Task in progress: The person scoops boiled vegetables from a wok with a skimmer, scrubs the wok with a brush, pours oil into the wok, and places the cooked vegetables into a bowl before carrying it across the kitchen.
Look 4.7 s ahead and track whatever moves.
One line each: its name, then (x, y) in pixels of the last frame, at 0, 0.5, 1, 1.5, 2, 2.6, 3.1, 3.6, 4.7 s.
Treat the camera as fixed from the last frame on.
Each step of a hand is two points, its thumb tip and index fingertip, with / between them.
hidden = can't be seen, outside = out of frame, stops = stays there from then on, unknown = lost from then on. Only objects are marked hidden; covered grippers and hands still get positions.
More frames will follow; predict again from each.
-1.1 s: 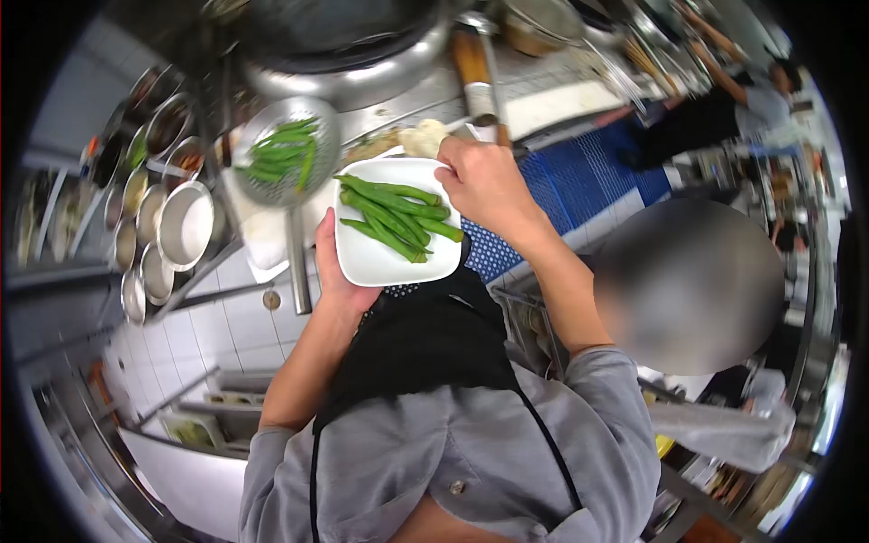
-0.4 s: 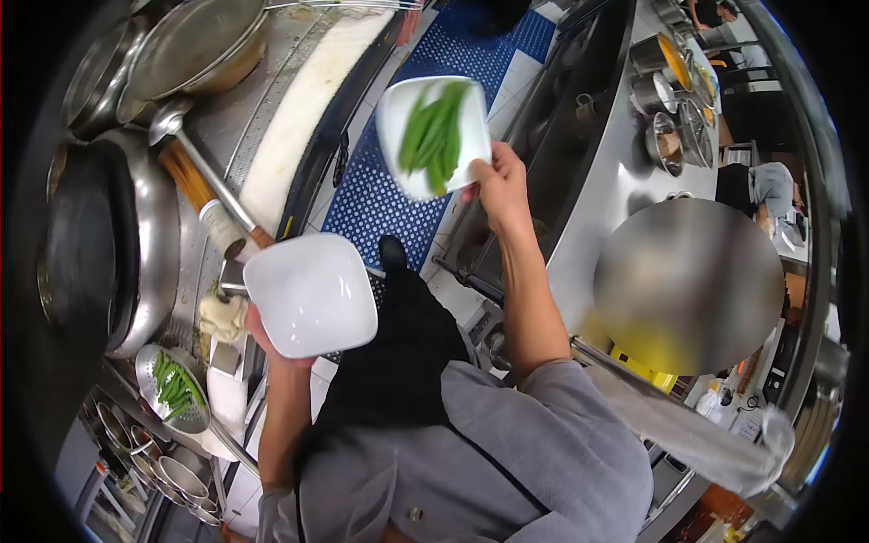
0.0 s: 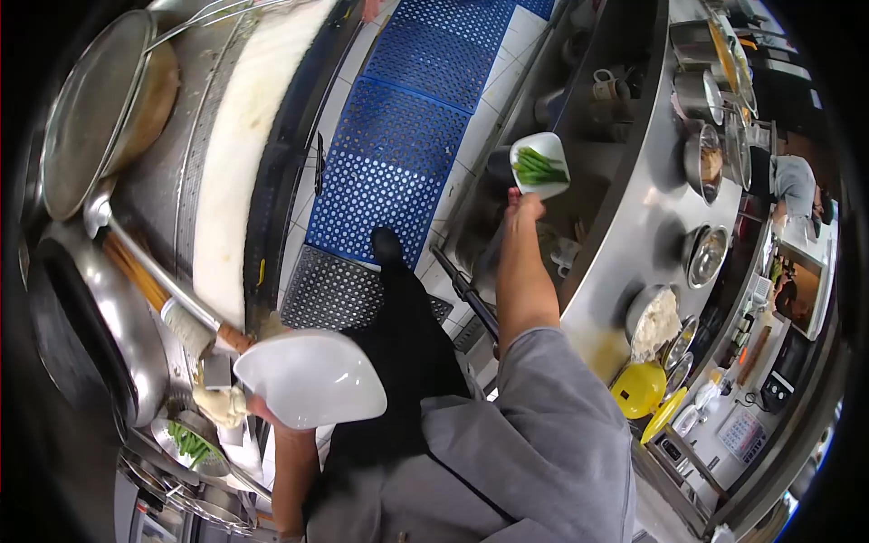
white square bowl: (540, 166) (572, 193) hidden hidden hidden hidden hidden hidden hidden
white square bowl: (311, 379) (309, 378) (272, 505) (246, 491) (203, 479) (205, 473) (194, 479) (202, 479) (216, 541)
perforated metal skimmer: (193, 444) (193, 444) (193, 444) (199, 465) (193, 514) (196, 518) (176, 542) outside outside
bunch of green okra: (539, 167) (572, 195) hidden hidden hidden hidden hidden hidden hidden
bunch of green okra: (191, 443) (191, 443) (191, 443) (191, 443) (164, 463) (180, 424) (173, 390) (184, 387) (171, 443)
left hand: (245, 401)/(275, 337) (244, 401)/(271, 345) (246, 516)/(250, 480) (278, 504)/(273, 498) outside/(265, 535) (283, 529)/(254, 522) (269, 538)/(241, 541) (262, 538)/(235, 542) (269, 502)/(268, 486)
right hand: (526, 191)/(528, 186) (547, 189)/(537, 185) (265, 510)/(253, 491) (262, 502)/(240, 483) (214, 484)/(199, 469) (225, 482)/(210, 462) (220, 487)/(201, 467) (230, 487)/(210, 467) outside/(210, 537)

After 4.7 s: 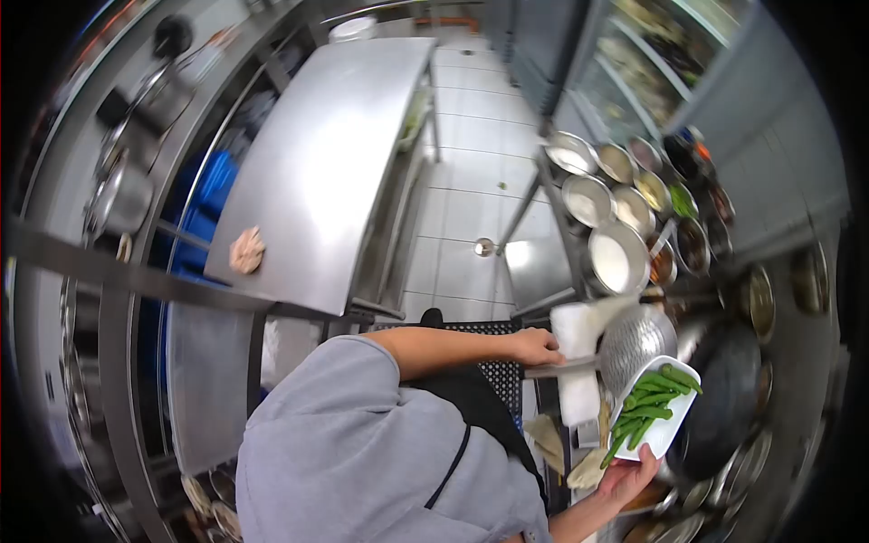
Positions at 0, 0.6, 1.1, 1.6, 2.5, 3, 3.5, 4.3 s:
white square bowl: (654, 409) (497, 157) (500, 61) (527, 35) (493, 5) (437, 3) (367, 15) (292, 35)
perforated metal skimmer: (637, 349) (570, 279) hidden hidden hidden hidden hidden hidden
bunch of green okra: (649, 406) (540, 190) (518, 96) (522, 62) (499, 35) (437, 24) (370, 28) (295, 45)
left hand: (559, 363)/(552, 354) (400, 242)/(401, 250) (411, 151)/(407, 159) (497, 41)/(490, 29) (474, 5)/(468, 7) (421, 16)/(431, 18) (358, 24)/(360, 20) (326, 41)/(326, 50)
right hand: (648, 448)/(655, 429) (512, 170)/(517, 163) (509, 74)/(523, 71) (534, 45)/(546, 47) (503, 5)/(504, 4) outside (375, 4)/(368, 10) (293, 28)/(288, 35)

